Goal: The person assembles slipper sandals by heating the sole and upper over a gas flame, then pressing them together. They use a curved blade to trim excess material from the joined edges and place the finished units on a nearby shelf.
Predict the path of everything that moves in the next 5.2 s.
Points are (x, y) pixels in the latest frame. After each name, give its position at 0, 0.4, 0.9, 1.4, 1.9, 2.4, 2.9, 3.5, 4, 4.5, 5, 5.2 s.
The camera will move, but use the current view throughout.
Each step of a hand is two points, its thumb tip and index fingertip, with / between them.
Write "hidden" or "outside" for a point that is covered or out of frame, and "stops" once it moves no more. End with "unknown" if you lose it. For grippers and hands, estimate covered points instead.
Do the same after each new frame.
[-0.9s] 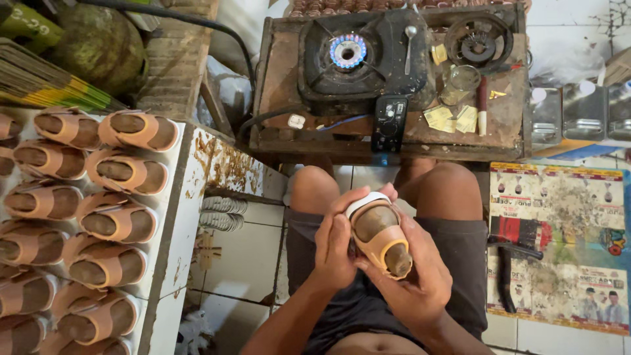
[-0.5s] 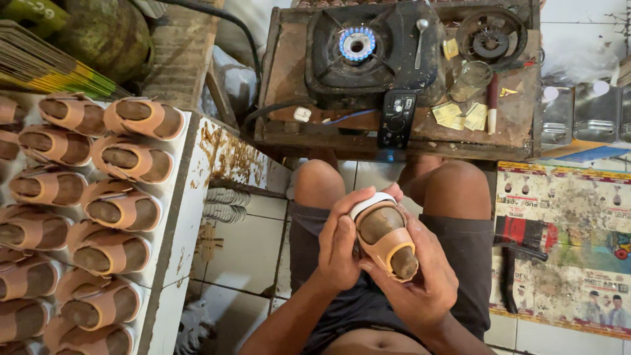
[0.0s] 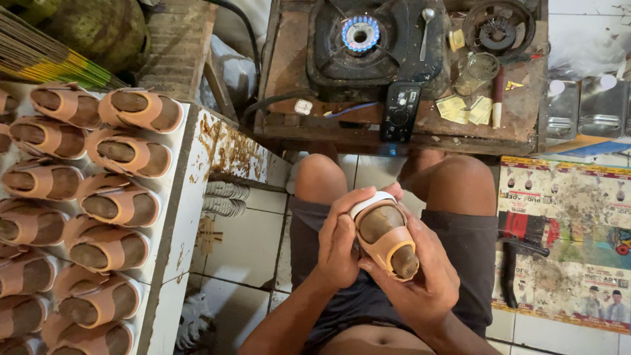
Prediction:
tan sandal with white sole on a shoe last: (385, 235) (381, 237) (388, 231) (395, 244) (398, 259) (431, 304) (400, 322) (398, 327) (397, 314) (374, 231) (371, 228) (379, 223)
left hand: (343, 216)/(372, 192) (339, 219)/(368, 195) (345, 215)/(374, 191) (360, 233)/(379, 204) (374, 238)/(400, 222) (387, 320)/(411, 268) (372, 289)/(394, 286) (368, 293)/(394, 294) (391, 309)/(392, 277) (366, 221)/(373, 198) (370, 221)/(369, 190) (377, 210)/(381, 166)
right hand: (362, 259)/(415, 216) (359, 260)/(408, 220) (368, 256)/(412, 210) (368, 264)/(407, 220) (415, 280)/(406, 272) (457, 309)/(459, 271) (408, 319)/(420, 286) (403, 322)/(416, 289) (410, 314)/(423, 263) (423, 279)/(433, 232) (409, 262)/(407, 212) (394, 269)/(392, 220)

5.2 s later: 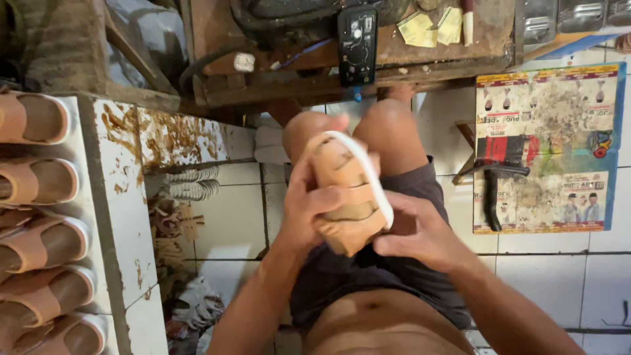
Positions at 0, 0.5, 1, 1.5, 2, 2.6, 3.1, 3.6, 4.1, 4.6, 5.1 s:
tan sandal with white sole on a shoe last: (348, 192) (371, 132) (375, 128) (370, 185) (374, 222) (378, 190) (422, 206) (357, 182) (365, 191) (367, 187) (366, 185)
black curved metal hand tool: (492, 188) (492, 188) (492, 188) (492, 188) (492, 188) (492, 188) (492, 188) (492, 182) (457, 158) (458, 173) (459, 187)
left hand: (341, 184)/(340, 126) (387, 150)/(372, 97) (392, 136)/(377, 105) (378, 212)/(347, 138) (377, 234)/(378, 172) (410, 219)/(383, 154) (389, 183)/(397, 163) (330, 155)/(344, 130) (353, 176)/(363, 146) (356, 172)/(364, 141) (344, 161)/(356, 135)
right hand: (373, 237)/(365, 183) (396, 149)/(407, 117) (402, 149)/(407, 123) (385, 217)/(382, 173) (413, 214)/(408, 176) (401, 229)/(413, 171) (444, 234)/(433, 157) (475, 184)/(496, 154) (428, 160)/(404, 151) (412, 186)/(399, 171) (432, 199)/(407, 192)

